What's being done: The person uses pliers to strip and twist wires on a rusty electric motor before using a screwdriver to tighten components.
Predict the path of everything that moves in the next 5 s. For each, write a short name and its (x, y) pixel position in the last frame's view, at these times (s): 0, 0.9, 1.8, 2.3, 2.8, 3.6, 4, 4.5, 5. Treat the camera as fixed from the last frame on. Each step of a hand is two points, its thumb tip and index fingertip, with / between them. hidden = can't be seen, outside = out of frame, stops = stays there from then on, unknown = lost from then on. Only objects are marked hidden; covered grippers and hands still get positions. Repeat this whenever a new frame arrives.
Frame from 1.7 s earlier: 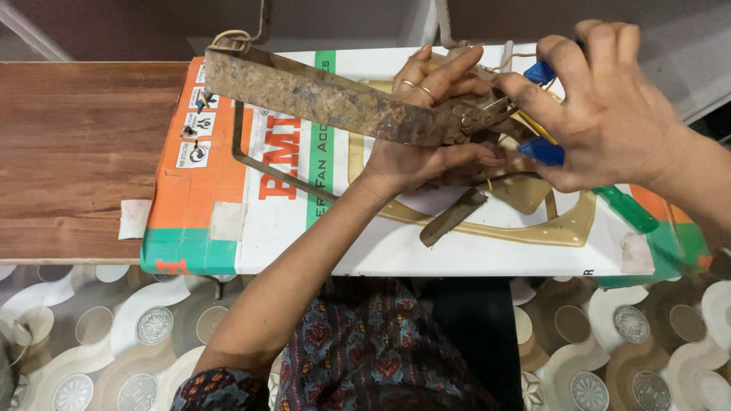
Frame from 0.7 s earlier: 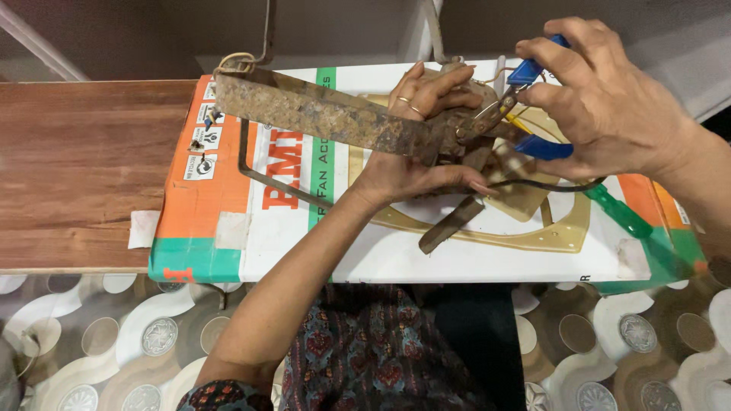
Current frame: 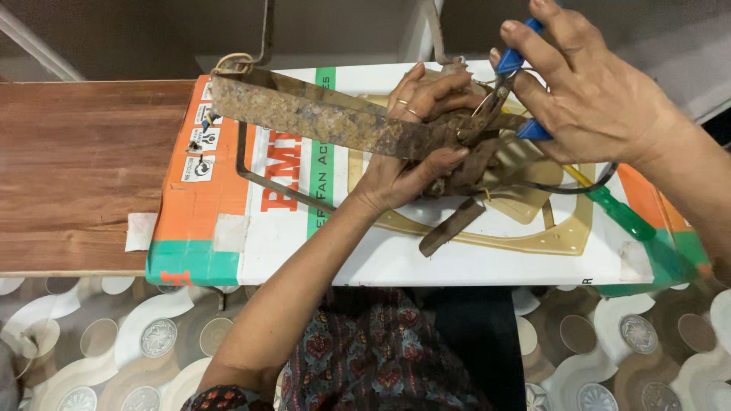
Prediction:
blue-handled pliers: (493, 107) (497, 155) (492, 158) (493, 155) (495, 157) (500, 146) stops
left hand: (469, 158)/(467, 78) (465, 160)/(460, 80) (489, 185)/(464, 85) (486, 182)/(458, 88) (489, 183)/(465, 90) (489, 173)/(464, 74) (488, 173)/(463, 75) (492, 174)/(482, 112) (493, 172)/(476, 112)
right hand: (539, 131)/(507, 64) (471, 227)/(542, 163) (474, 228)/(544, 163) (478, 235)/(547, 168) (468, 233)/(544, 175) (495, 219)/(544, 158) (503, 208)/(545, 145) (516, 205)/(552, 156) (505, 205)/(527, 151)

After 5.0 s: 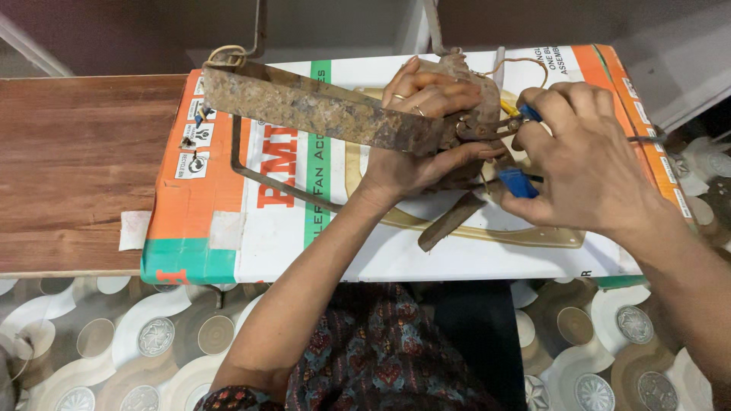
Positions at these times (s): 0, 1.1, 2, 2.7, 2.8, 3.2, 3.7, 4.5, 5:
blue-handled pliers: (498, 132) (499, 132) (498, 133) (491, 129) (494, 127) (493, 127) (497, 115) (516, 97) (477, 186)
left hand: (493, 161)/(477, 100) (494, 162)/(483, 119) (498, 159)/(482, 118) (498, 157)/(479, 117) (499, 155)/(480, 115) (493, 169)/(489, 94) (498, 176)/(483, 48) (491, 167)/(459, 36) (491, 147)/(465, 65)
right hand: (505, 194)/(528, 139) (505, 197)/(529, 139) (513, 195)/(510, 107) (505, 197)/(518, 84) (505, 193)/(509, 88) (508, 186)/(505, 98) (530, 158)/(507, 85) (519, 134)/(515, 56) (507, 108)/(515, 106)

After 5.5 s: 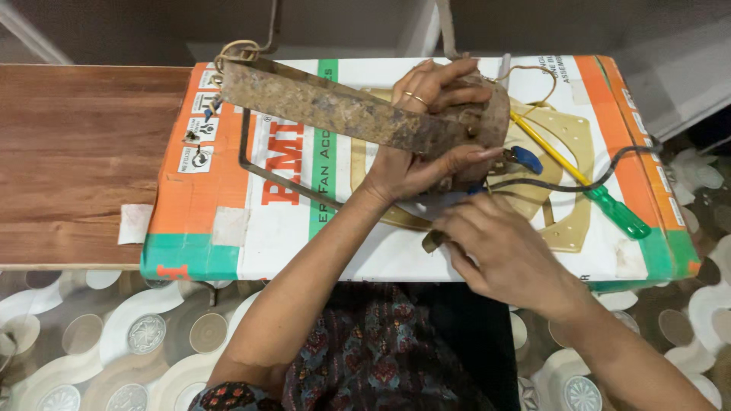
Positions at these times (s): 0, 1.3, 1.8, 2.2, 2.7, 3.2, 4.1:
brown sandpaper strip: (436, 237) (497, 77) (486, 101) (489, 108) (492, 132) (490, 126) (489, 117)
left hand: (490, 163)/(468, 68) (492, 183)/(467, 58) (485, 178)/(461, 51) (481, 180)/(457, 51) (483, 182)/(458, 57) (484, 188)/(462, 54) (481, 189)/(466, 58)
right hand: (460, 245)/(456, 227) (503, 85)/(510, 73) (492, 109)/(501, 128) (491, 114)/(500, 134) (491, 131)/(502, 154) (496, 133)/(506, 150) (494, 120)/(503, 146)

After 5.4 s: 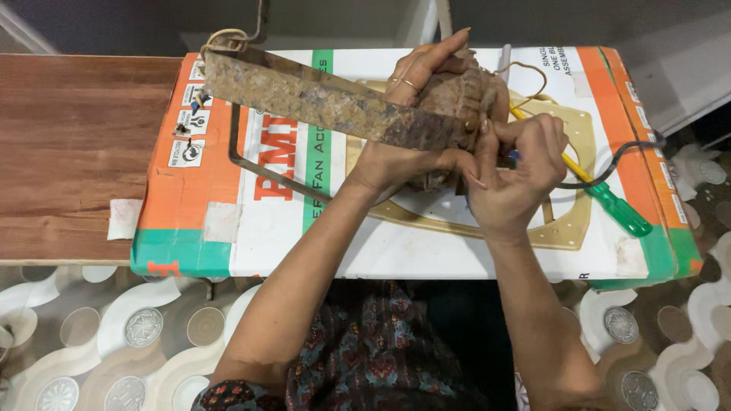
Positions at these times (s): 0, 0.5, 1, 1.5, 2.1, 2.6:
brown sandpaper strip: (487, 110) (514, 56) (487, 69) (477, 136) stops
left hand: (479, 182)/(457, 41) (483, 175)/(451, 39) (482, 180)/(455, 43) (475, 198)/(454, 43) (476, 192)/(453, 44) (469, 198)/(450, 46)
right hand: (493, 121)/(500, 143) (526, 64)/(543, 54) (500, 103)/(492, 64) (484, 154)/(488, 83) (500, 155)/(491, 95) (506, 141)/(489, 87)

